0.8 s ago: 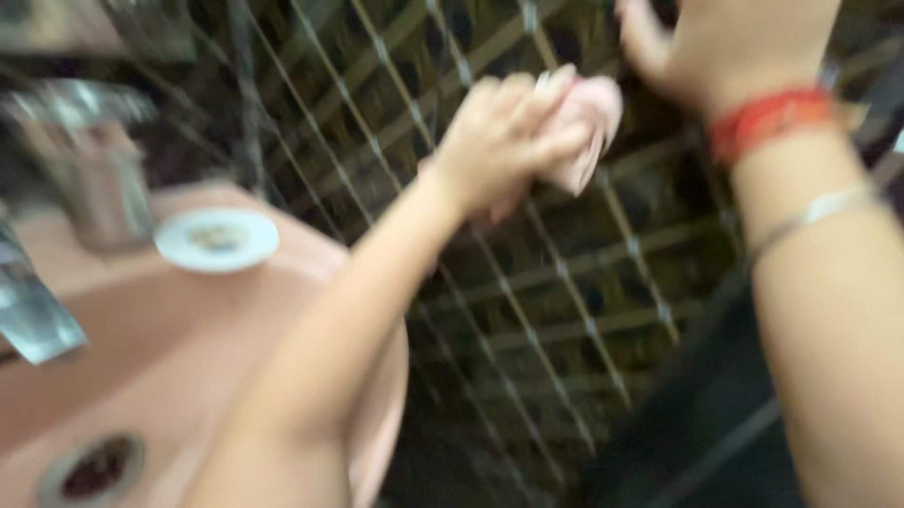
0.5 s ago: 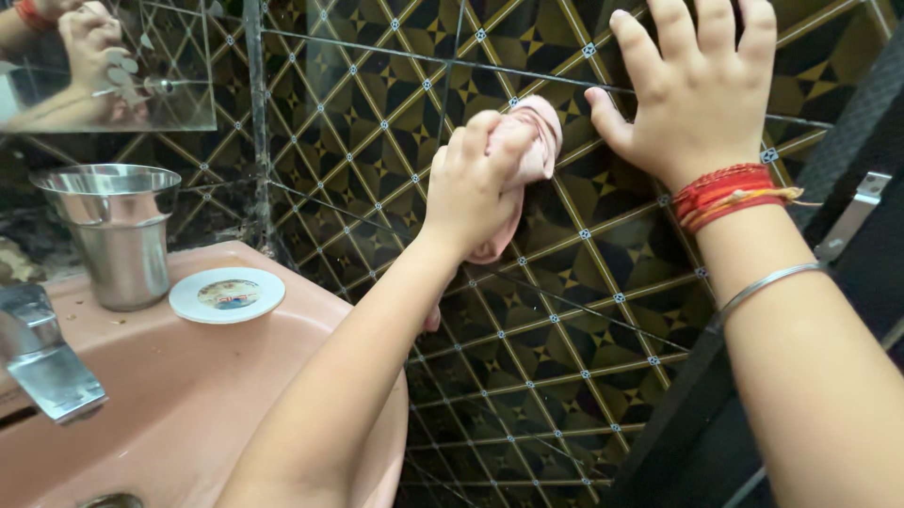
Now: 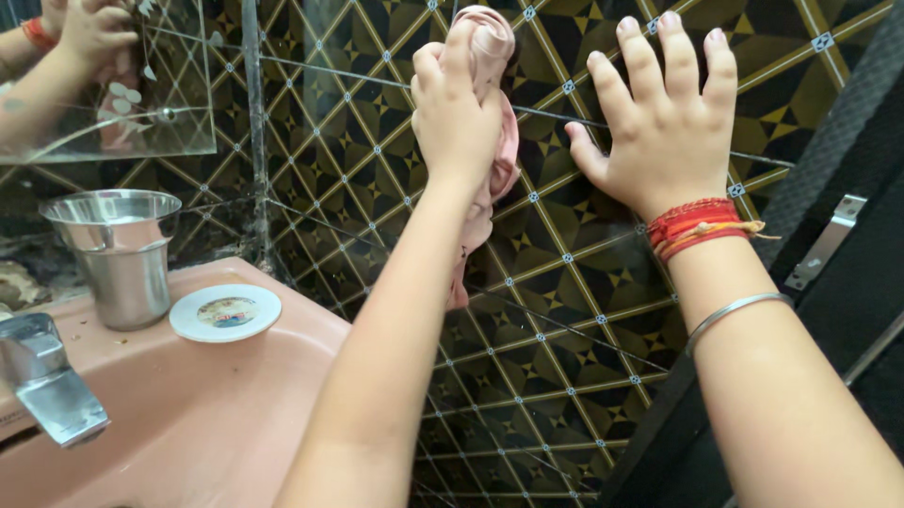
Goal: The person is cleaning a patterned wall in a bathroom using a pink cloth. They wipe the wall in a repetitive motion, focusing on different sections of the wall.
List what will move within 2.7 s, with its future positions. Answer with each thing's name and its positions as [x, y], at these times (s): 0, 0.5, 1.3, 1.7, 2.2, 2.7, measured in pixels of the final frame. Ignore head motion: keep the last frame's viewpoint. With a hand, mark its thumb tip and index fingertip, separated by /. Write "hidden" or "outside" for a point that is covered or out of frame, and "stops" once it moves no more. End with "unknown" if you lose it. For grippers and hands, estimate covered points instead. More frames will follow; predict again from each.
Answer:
pink cloth: [487, 106] [493, 131] [496, 145] [448, 147] [439, 172] [533, 106]
left hand: [490, 84]/[466, 24] [510, 116]/[476, 65] [502, 138]/[500, 77] [448, 132]/[454, 85] [447, 174]/[451, 129] [527, 113]/[547, 57]
right hand: [592, 132]/[613, 71] [577, 124]/[612, 56] [584, 121]/[616, 54] [585, 120]/[617, 55] [582, 122]/[615, 58] [602, 112]/[621, 57]

